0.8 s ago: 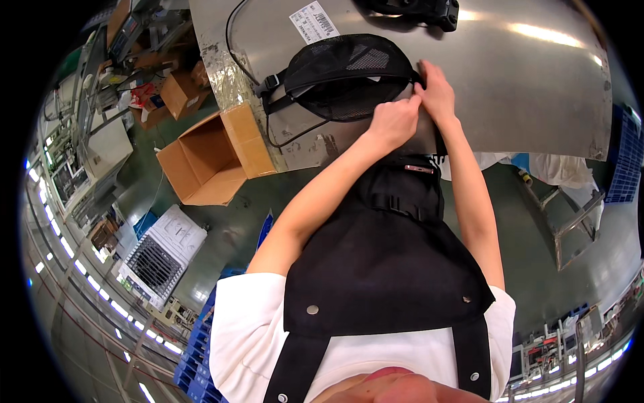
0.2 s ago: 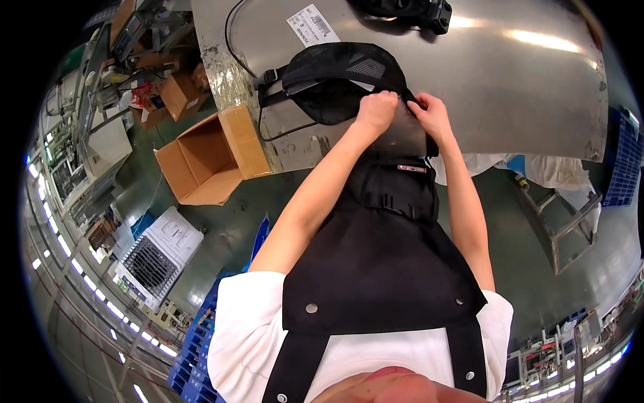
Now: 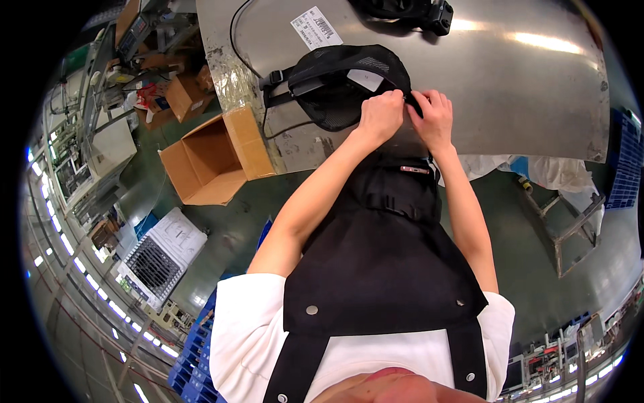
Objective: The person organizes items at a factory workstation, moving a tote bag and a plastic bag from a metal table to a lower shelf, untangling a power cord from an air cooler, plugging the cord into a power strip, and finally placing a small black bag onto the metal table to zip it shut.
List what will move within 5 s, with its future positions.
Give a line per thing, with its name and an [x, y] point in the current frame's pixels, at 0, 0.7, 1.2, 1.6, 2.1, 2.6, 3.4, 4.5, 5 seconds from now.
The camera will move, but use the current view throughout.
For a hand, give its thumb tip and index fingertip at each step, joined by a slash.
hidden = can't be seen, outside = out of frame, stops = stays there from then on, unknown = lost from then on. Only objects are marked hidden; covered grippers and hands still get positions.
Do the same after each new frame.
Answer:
small black mesh waist bag: [349, 86] [368, 83] [361, 87] [365, 88] [368, 86] [370, 89] [343, 93] [349, 108] [426, 143]
black cable: [253, 71] [253, 71] [253, 71] [259, 112] [263, 114] [270, 108] [260, 108] [269, 99] [279, 156]
left hand: [402, 100]/[397, 102] [328, 107]/[322, 111] [342, 117]/[337, 117] [321, 114]/[316, 105] [330, 112]/[327, 111] [325, 112]/[330, 116] [319, 108]/[318, 101] [290, 144]/[283, 144] [309, 158]/[295, 156]
right hand: [414, 101]/[417, 93] [435, 106]/[440, 107] [369, 111]/[369, 100] [375, 103]/[373, 99] [379, 104]/[377, 98] [329, 111]/[326, 104] [320, 109]/[316, 111] [431, 123]/[428, 129] [547, 165]/[540, 166]

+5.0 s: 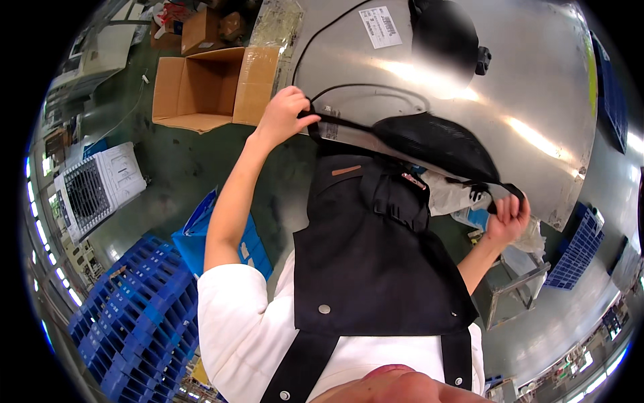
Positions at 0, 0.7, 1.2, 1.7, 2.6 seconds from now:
small black mesh waist bag: [438, 145] [492, 216] [516, 224] [498, 140] [455, 125]
black cable: [302, 96] [366, 70] [385, 86] [362, 57] [353, 76]
left hand: [315, 121]/[303, 112] [388, 119]/[403, 119] [397, 126]/[403, 131] [402, 60]/[392, 55] [426, 205]/[441, 176]
right hand: [526, 200]/[521, 199] [550, 333]/[525, 337] [562, 348]/[544, 352] [562, 249]/[553, 252] [443, 160]/[433, 160]

